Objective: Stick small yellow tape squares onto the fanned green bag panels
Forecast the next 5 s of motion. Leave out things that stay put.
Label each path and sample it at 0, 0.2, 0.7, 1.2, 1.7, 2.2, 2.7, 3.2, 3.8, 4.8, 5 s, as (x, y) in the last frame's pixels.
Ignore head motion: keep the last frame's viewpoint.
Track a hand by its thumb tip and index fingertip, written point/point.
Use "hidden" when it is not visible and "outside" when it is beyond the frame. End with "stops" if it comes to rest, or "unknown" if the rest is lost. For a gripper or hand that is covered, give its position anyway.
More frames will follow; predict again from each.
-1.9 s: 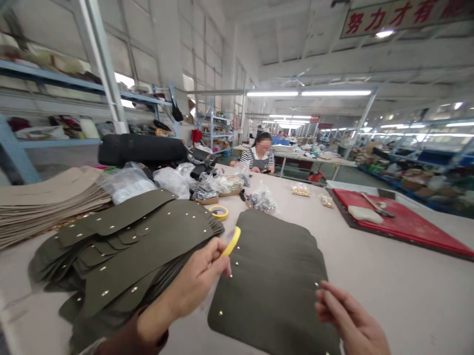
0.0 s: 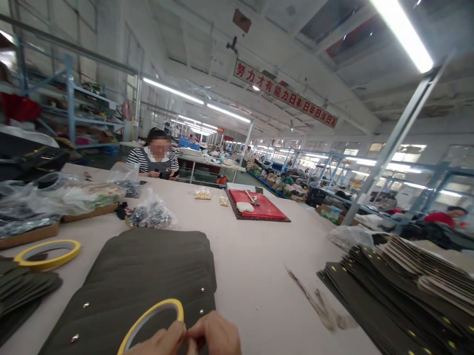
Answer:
yellow tape roll: hidden (149, 342) (154, 346) (151, 348) (151, 345) (152, 344) outside (154, 351) outside stops
green studded bag panel: (126, 337) (126, 337) (126, 337) (126, 337) (126, 337) outside outside stops

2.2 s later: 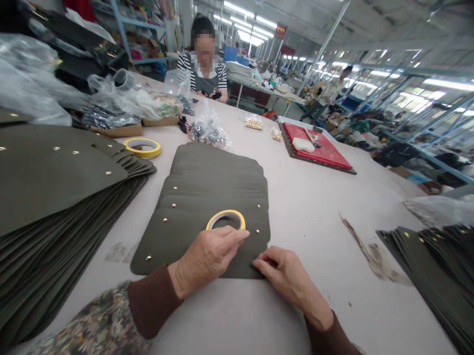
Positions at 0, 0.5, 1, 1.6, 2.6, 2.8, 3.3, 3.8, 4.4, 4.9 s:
yellow tape roll: (226, 225) (237, 236) (229, 230) (231, 233) (229, 232) (228, 231) (228, 229) (233, 233) (231, 231) (229, 220)
small yellow tape square: (258, 259) (258, 272) stops
small yellow tape square: hidden hidden hidden hidden (256, 236) (255, 236) (253, 233) hidden hidden (261, 277)
left hand: (238, 242)/(249, 235) (247, 254)/(256, 233) (238, 242)/(241, 223) (243, 250)/(250, 237) (242, 253)/(241, 258) (241, 253)/(241, 257) (240, 251)/(242, 256) (243, 248)/(253, 226) (246, 245)/(247, 250) (242, 243)/(243, 244)
right hand: (258, 260)/(257, 267) (260, 252)/(252, 251) (273, 237)/(268, 226) (256, 249)/(251, 253) (257, 235)/(255, 239) (259, 235)/(261, 232) (257, 234)/(255, 237) (261, 249)/(255, 241) (260, 248)/(252, 252) (266, 231)/(264, 235)

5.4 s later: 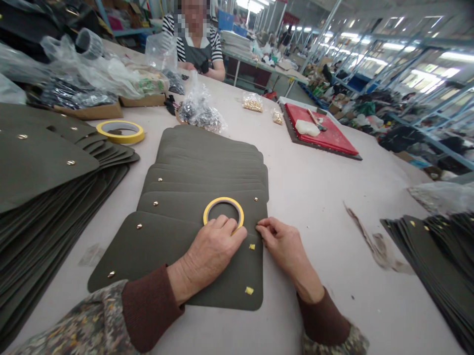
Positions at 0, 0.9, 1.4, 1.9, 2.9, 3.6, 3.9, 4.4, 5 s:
yellow tape roll: (224, 214) (223, 219) (219, 211) (228, 223) (234, 216) (222, 213) (221, 214) (228, 212) (230, 212)
green studded bag panel: (180, 260) (198, 288) (200, 287) (198, 288) (198, 288) (198, 288) (198, 288) (199, 296) (200, 294)
green studded bag panel: (193, 207) (189, 236) (187, 234) (183, 236) (183, 236) (183, 236) (183, 236) (178, 242) (174, 237)
green studded bag panel: (205, 186) (205, 186) (205, 186) (205, 186) (205, 186) (205, 186) (205, 186) (192, 213) (194, 210)
small yellow tape square: (257, 226) (258, 247) (258, 247) (258, 247) (258, 247) (258, 247) (258, 247) hidden hidden
small yellow tape square: hidden hidden hidden hidden hidden (256, 216) (256, 217) (256, 249) (256, 249)
left hand: (237, 239)/(237, 240) (240, 233)/(243, 231) (236, 227)/(241, 222) (242, 238)/(254, 219) (249, 232)/(250, 239) (237, 233)/(237, 237) (233, 234)/(236, 238) (243, 232)/(249, 232) (244, 232)/(252, 220)
right hand: (261, 228)/(260, 227) (263, 244)/(260, 251) (261, 235)/(259, 238) (260, 241)/(256, 245) (259, 222)/(257, 225) (259, 217)/(259, 213) (261, 221)/(258, 222) (259, 228)/(256, 230) (255, 231)/(248, 233)

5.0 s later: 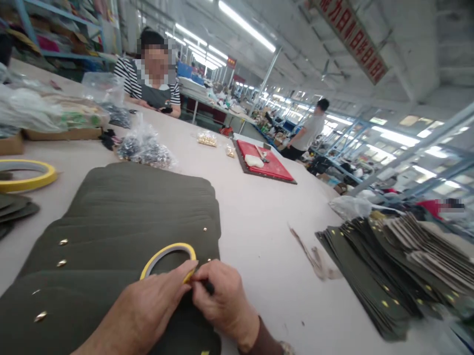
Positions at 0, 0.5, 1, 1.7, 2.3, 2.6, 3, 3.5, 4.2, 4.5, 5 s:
yellow tape roll: (169, 266) (174, 265) (160, 251) (160, 253) (166, 260) (163, 261) (163, 251) (161, 249) (153, 244) (153, 242) (158, 253)
green studded bag panel: (119, 274) (121, 270) (121, 270) (101, 278) (88, 277) stops
small yellow tape square: hidden hidden hidden hidden hidden hidden (199, 251) (198, 249) (193, 270) (191, 280) (191, 280)
left hand: (185, 288)/(196, 269) (185, 282)/(192, 287) (179, 272)/(179, 274) (181, 271)/(182, 274) (184, 276)/(193, 252) (182, 273)/(188, 275) (181, 271)/(184, 274) (176, 271)/(180, 273) (172, 260)/(176, 261) (169, 259)/(173, 259) (174, 268)/(186, 242)
right hand: (201, 282)/(192, 287) (207, 264)/(207, 268) (211, 260)/(211, 265) (211, 261)/(209, 265) (198, 272)/(189, 269) (198, 273)/(190, 278) (205, 249)/(207, 252) (203, 248)/(203, 251) (199, 260)/(198, 266) (207, 248)/(204, 248) (199, 255)/(192, 252)

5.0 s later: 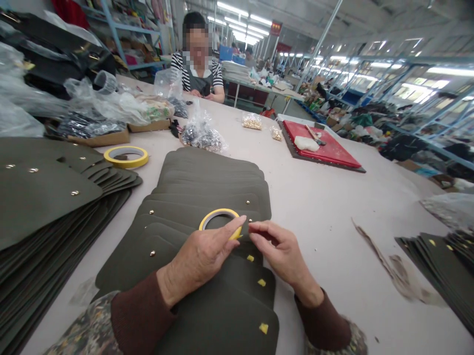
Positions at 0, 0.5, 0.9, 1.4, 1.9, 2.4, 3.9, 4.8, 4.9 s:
small yellow tape square: hidden hidden hidden hidden hidden hidden (264, 247) (255, 251) (256, 250)
left hand: (234, 242)/(244, 220) (234, 242)/(240, 239) (232, 236)/(236, 244) (232, 243)/(233, 244) (231, 241)/(232, 244) (230, 240)/(231, 243) (237, 247)/(237, 250) stops
right hand: (255, 235)/(248, 231) (250, 242)/(242, 245) (241, 236)/(240, 240) (250, 219)/(251, 223) (255, 216)/(256, 211) (254, 221)/(252, 225) (262, 243)/(263, 246) (260, 249)/(262, 244) (260, 252)/(261, 257)

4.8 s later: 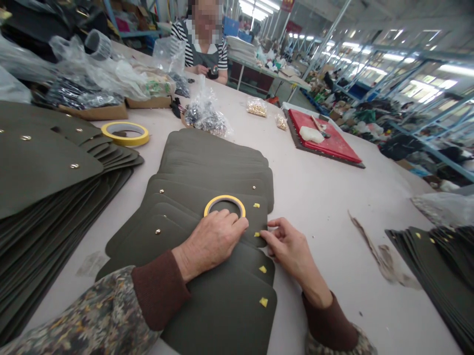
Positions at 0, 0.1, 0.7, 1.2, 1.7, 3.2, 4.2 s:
yellow tape roll: (224, 211) (225, 210) (222, 201) (219, 191) (217, 198) (230, 202) (224, 201)
green studded bag panel: (169, 249) (169, 249) (166, 245) (162, 241) (164, 239) (168, 243) (168, 243)
green studded bag panel: (181, 219) (181, 219) (177, 219) (170, 219) (172, 220) (179, 221) (179, 221)
small yellow tape square: (257, 235) (258, 234) (260, 253) (263, 272) stops
small yellow tape square: hidden hidden hidden hidden hidden (266, 212) (256, 218)
left hand: (242, 230)/(239, 232) (244, 229)/(241, 231) (235, 219)/(240, 219) (232, 205)/(236, 203) (232, 213)/(235, 213) (246, 221)/(247, 226) (239, 220)/(238, 223)
right hand: (263, 232)/(264, 229) (263, 235)/(263, 240) (261, 247)/(259, 256) (266, 218)/(260, 222) (262, 204)/(263, 205) (265, 208)/(264, 213) (262, 218)/(263, 223)

